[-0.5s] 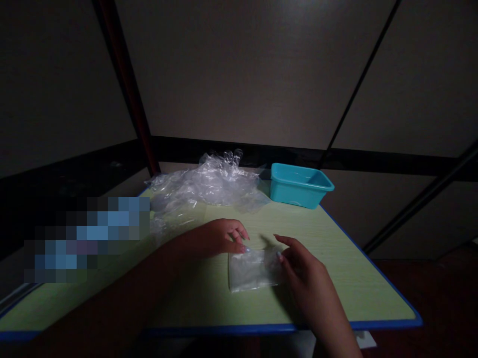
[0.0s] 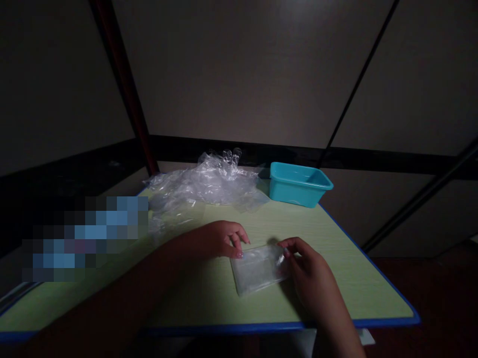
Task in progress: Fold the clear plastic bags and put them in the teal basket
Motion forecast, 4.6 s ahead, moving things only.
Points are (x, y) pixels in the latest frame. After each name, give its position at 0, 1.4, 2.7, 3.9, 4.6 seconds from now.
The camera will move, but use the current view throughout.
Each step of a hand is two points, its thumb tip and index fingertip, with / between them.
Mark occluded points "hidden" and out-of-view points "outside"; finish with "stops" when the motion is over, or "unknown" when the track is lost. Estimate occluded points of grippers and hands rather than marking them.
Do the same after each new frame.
folded clear plastic bag: (261, 267) (263, 268) (271, 267) (274, 265) (277, 264)
left hand: (242, 256)/(248, 244) (258, 250)/(260, 237) (255, 286)/(281, 259) (254, 282)/(281, 256) (258, 285)/(281, 261)
right hand: (285, 250)/(279, 251) (291, 256)/(283, 250) (291, 251)/(283, 249) (298, 253)/(295, 250) (304, 260)/(295, 245)

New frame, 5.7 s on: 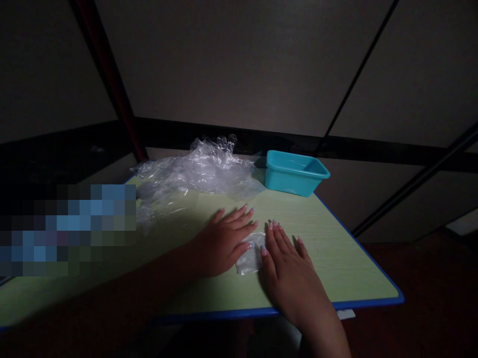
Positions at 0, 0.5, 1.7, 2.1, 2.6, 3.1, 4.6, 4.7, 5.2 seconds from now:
folded clear plastic bag: (258, 253) (259, 251) (261, 253) (260, 249) (257, 247) (262, 243) (251, 242) (252, 244) (257, 245)
left hand: (246, 243)/(260, 226) (249, 265)/(261, 233) unknown
right hand: (264, 252)/(267, 228) (258, 260)/(266, 228) (249, 270)/(268, 227) (244, 271)/(268, 226) (250, 264)/(269, 225) (239, 285)/(246, 241) (252, 250)/(254, 227) (259, 249)/(259, 226) (269, 246)/(276, 221)

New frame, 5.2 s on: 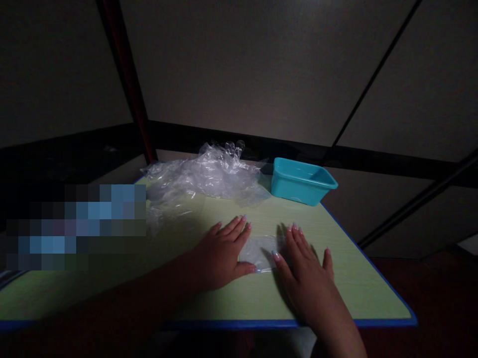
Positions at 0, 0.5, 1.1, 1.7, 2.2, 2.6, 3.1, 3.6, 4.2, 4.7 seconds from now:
right hand: (277, 255)/(284, 229) (252, 264)/(254, 238) (275, 258)/(281, 232) (254, 266)/(255, 240) (272, 259)/(273, 235) (275, 258)/(283, 234) (241, 287)/(251, 247) (268, 288)/(282, 253) (269, 294)/(272, 252) (253, 332)/(245, 281)

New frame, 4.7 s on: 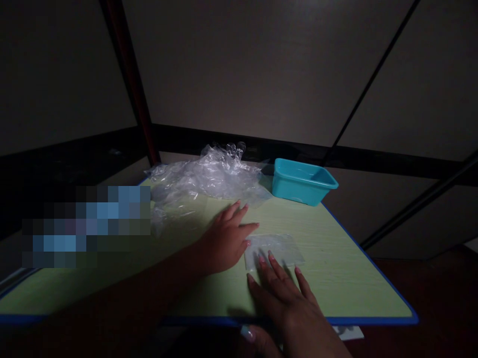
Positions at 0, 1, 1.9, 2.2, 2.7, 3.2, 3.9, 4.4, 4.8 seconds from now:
folded clear plastic bag: (273, 251) (273, 249) (279, 248) (278, 247) (277, 246) (269, 230) (250, 233) (247, 236) (255, 256)
left hand: (248, 240)/(259, 225) (248, 247)/(255, 224) (260, 255)/(278, 244) (259, 246)/(272, 247) (260, 258)/(263, 263) (256, 215)/(258, 224) (243, 217)/(239, 207) (235, 220)/(236, 207) (249, 236)/(252, 225)
right hand: (253, 328)/(246, 279) (251, 315)/(246, 268) (271, 296)/(261, 260) (274, 293)/(262, 256) (270, 290)/(259, 253) (293, 272)/(298, 237) (279, 284)/(273, 253) (279, 284)/(275, 251) (288, 276)/(287, 247)

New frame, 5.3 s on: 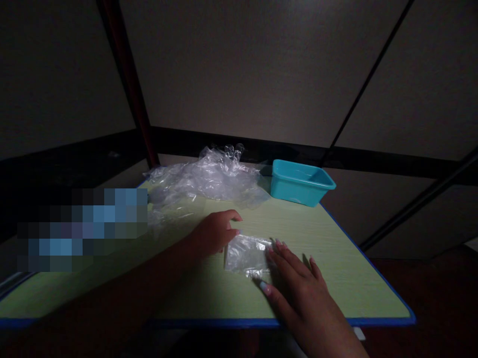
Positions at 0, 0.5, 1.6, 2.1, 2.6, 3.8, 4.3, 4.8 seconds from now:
folded clear plastic bag: (250, 256) (261, 259) (260, 258) stops
left hand: (238, 231)/(242, 223) (259, 272)/(273, 240) (258, 281)/(272, 242) (258, 273)/(271, 243) (253, 262)/(270, 245) (257, 275)/(271, 241) stops
right hand: (269, 286)/(267, 252) (283, 278)/(277, 259) (280, 266)/(274, 264) (281, 261)/(273, 259) (278, 258)/(269, 249) (274, 270)/(261, 262) (280, 273)/(269, 270) (281, 299)/(255, 264)

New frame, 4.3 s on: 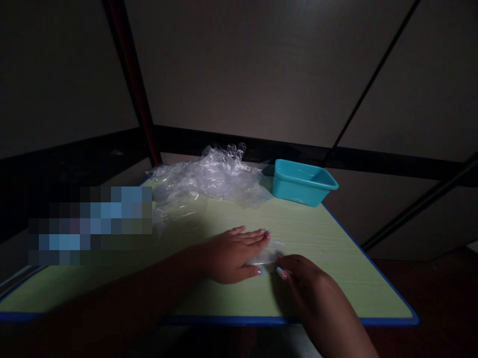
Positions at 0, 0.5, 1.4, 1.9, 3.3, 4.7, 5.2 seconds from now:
folded clear plastic bag: (264, 257) (264, 253) (263, 256) (266, 251) (252, 253) stops
left hand: (260, 274)/(274, 240) (260, 274)/(273, 241) (256, 262)/(272, 240) (259, 266)/(272, 238) (240, 224)/(234, 223) (245, 236)/(235, 229) (249, 243)/(238, 236)
right hand: (284, 272)/(272, 269) (285, 298)/(259, 263) (286, 291)/(269, 262) (290, 310)/(258, 258) (250, 272)/(253, 236) (254, 267)/(264, 235) (254, 267)/(263, 238)

